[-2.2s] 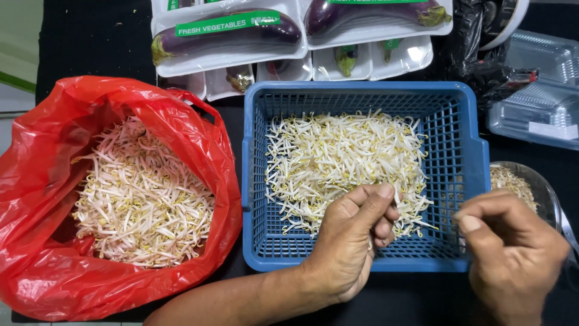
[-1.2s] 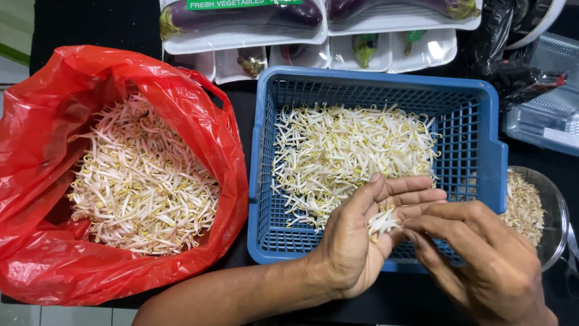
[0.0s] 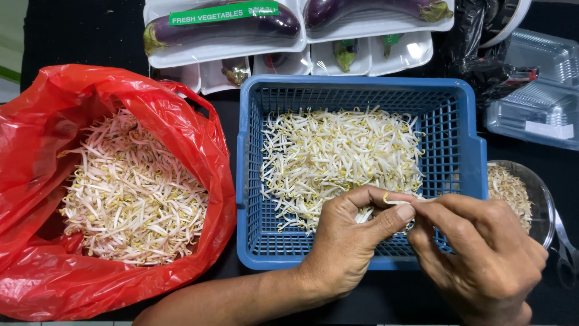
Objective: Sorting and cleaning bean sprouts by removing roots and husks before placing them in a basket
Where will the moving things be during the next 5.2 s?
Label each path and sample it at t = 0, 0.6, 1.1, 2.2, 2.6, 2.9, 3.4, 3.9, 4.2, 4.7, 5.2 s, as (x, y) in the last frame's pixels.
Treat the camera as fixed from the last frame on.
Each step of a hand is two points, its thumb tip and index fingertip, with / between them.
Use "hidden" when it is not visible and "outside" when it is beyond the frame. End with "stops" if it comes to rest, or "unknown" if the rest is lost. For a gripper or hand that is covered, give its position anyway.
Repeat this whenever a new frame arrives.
small handful of bean sprouts: (365, 215) (367, 221) (365, 220) (354, 203) (360, 211) (370, 218) (361, 219) (352, 202) (352, 204) (353, 214) (368, 226)
left hand: (410, 211)/(412, 206) (342, 163)/(414, 175) (332, 160)/(410, 171) (399, 196)/(398, 190) (354, 167)/(403, 192) (344, 163)/(421, 179) (343, 169)/(407, 177) (391, 191)/(391, 182) (390, 188)/(393, 185) (346, 163)/(400, 182) (341, 166)/(413, 173)
right hand: (413, 205)/(419, 201) (509, 207)/(517, 190) (380, 232)/(380, 216) (406, 190)/(412, 197) (524, 222)/(524, 226) (489, 231)/(486, 211) (378, 214)/(379, 198) (405, 179)/(411, 186) (400, 183)/(404, 188) (510, 209)/(511, 207) (404, 233)/(388, 199)

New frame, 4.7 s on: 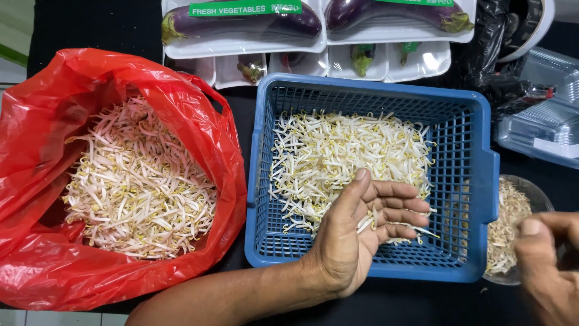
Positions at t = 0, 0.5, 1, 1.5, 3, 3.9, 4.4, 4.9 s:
small handful of bean sprouts: (367, 222) (382, 234) (368, 226) (367, 215) (376, 230) (366, 215) (381, 229) (379, 239)
single bean sprout: hidden hidden (409, 225) (405, 198) hidden hidden hidden hidden
left hand: (365, 170)/(417, 193) (360, 173)/(429, 184) (379, 193)/(416, 190) (411, 206)/(412, 198) (363, 180)/(417, 184) (407, 206)/(409, 204) (354, 166)/(433, 184) (358, 174)/(429, 190)
right hand: (519, 226)/(520, 224) (419, 244)/(406, 210) (430, 232)/(425, 213) (421, 200)/(426, 200) (402, 237)/(403, 224) (418, 197)/(423, 201) (538, 228)/(540, 226) (395, 238)/(391, 222)

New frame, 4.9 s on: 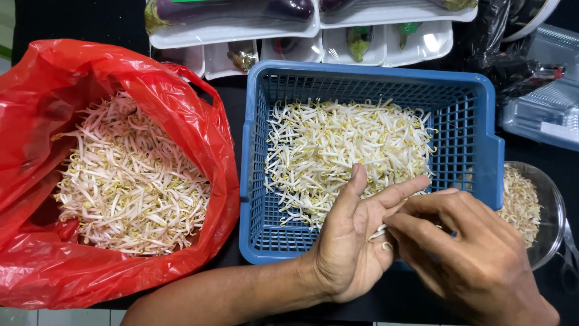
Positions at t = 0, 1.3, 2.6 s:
small handful of bean sprouts: (379, 234) (372, 212) (376, 228)
left hand: (355, 166)/(431, 181) (412, 205)/(412, 198) (349, 163)/(429, 178)
right hand: (395, 233)/(390, 216) (430, 214)/(419, 205) (550, 221)/(541, 229)

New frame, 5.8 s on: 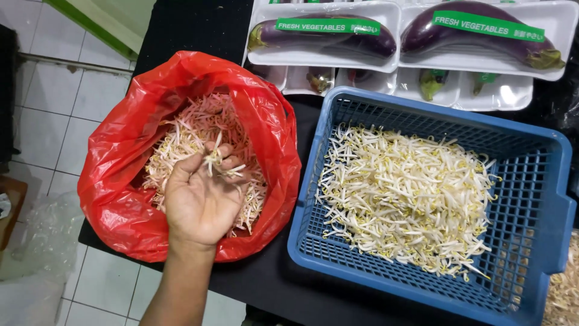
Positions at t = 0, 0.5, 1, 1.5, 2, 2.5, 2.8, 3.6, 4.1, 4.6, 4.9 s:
small handful of bean sprouts: (220, 163) (213, 177) (332, 180) (439, 181) (442, 176) (463, 203) (459, 211) (476, 225) (466, 217) (465, 217) (470, 213)
single bean sprout: hidden hidden (365, 198) (477, 197) (529, 190) (525, 185) (521, 189) hidden hidden hidden hidden
left hand: (201, 155)/(206, 149) (199, 144)/(193, 123) (314, 123)/(362, 93) (436, 134)/(491, 114) (453, 134)/(482, 132) (531, 193)/(532, 188) (523, 194)/(523, 193) (487, 176)/(544, 187) (478, 167)/(535, 173) (483, 189)/(517, 183) (536, 217)/(531, 205)

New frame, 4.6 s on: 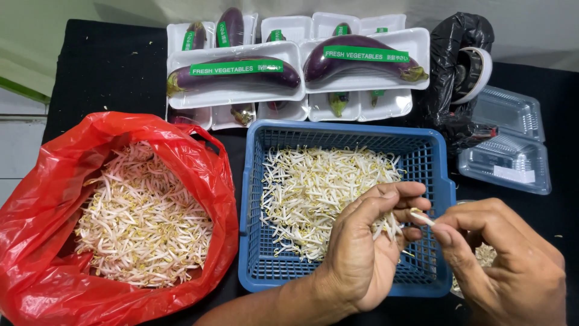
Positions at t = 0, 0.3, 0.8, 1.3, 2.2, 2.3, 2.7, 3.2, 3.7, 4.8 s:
small handful of bean sprouts: (386, 225) (388, 221) (389, 228) (404, 236) (405, 233) (412, 247) (398, 234) (411, 257) (396, 225) (397, 233)
single bean sprout: hidden hidden hidden hidden (453, 231) (444, 225) (426, 218) (424, 219) hidden hidden
left hand: (394, 198)/(418, 188) (433, 217)/(430, 207) (379, 183)/(420, 205) (395, 191)/(451, 200) (441, 235)/(449, 221) (414, 224)/(452, 223) (438, 228)/(437, 227) (436, 226)/(435, 232) (393, 192)/(426, 188) (438, 228)/(437, 223)
right hand: (438, 223)/(436, 234) (444, 219)/(445, 214) (494, 232)/(492, 243) (441, 236)/(444, 209) (467, 219)/(474, 224) (468, 218)/(476, 225) (442, 224)/(454, 225) (445, 226)/(449, 231) (461, 271)/(464, 252) (447, 223)/(451, 224)

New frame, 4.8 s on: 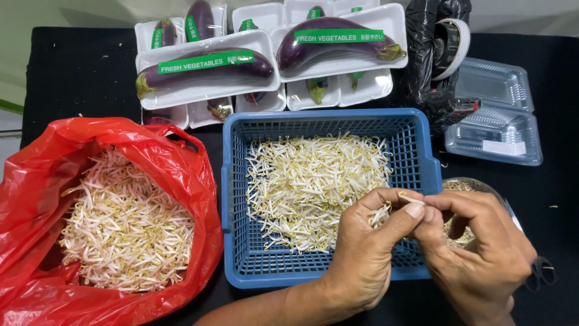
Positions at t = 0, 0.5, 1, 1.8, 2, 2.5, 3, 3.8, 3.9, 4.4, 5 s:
small handful of bean sprouts: (379, 216) (370, 206) (377, 211) (380, 216) (385, 226) (379, 212) (376, 218) (377, 228) (376, 228) (368, 212) (380, 216)
single bean sprout: hidden hidden hidden hidden hidden hidden (411, 206) (401, 185) (398, 183) (400, 189) hidden
left hand: (419, 208)/(418, 203) (352, 166)/(403, 174) (366, 180)/(408, 172) (415, 205)/(417, 206) (395, 195)/(399, 199) (364, 178)/(410, 171) (378, 192)/(402, 177) (403, 195)/(399, 191) (396, 190)/(393, 187) (402, 195)/(398, 198) (356, 173)/(418, 173)
right hand: (429, 201)/(432, 203) (496, 218)/(500, 248) (399, 222)/(402, 222) (427, 198)/(427, 209) (464, 211)/(459, 216) (404, 237)/(419, 221) (430, 202)/(437, 206) (401, 210)/(418, 183) (401, 198)/(410, 193) (418, 187)/(420, 200) (460, 233)/(454, 213)

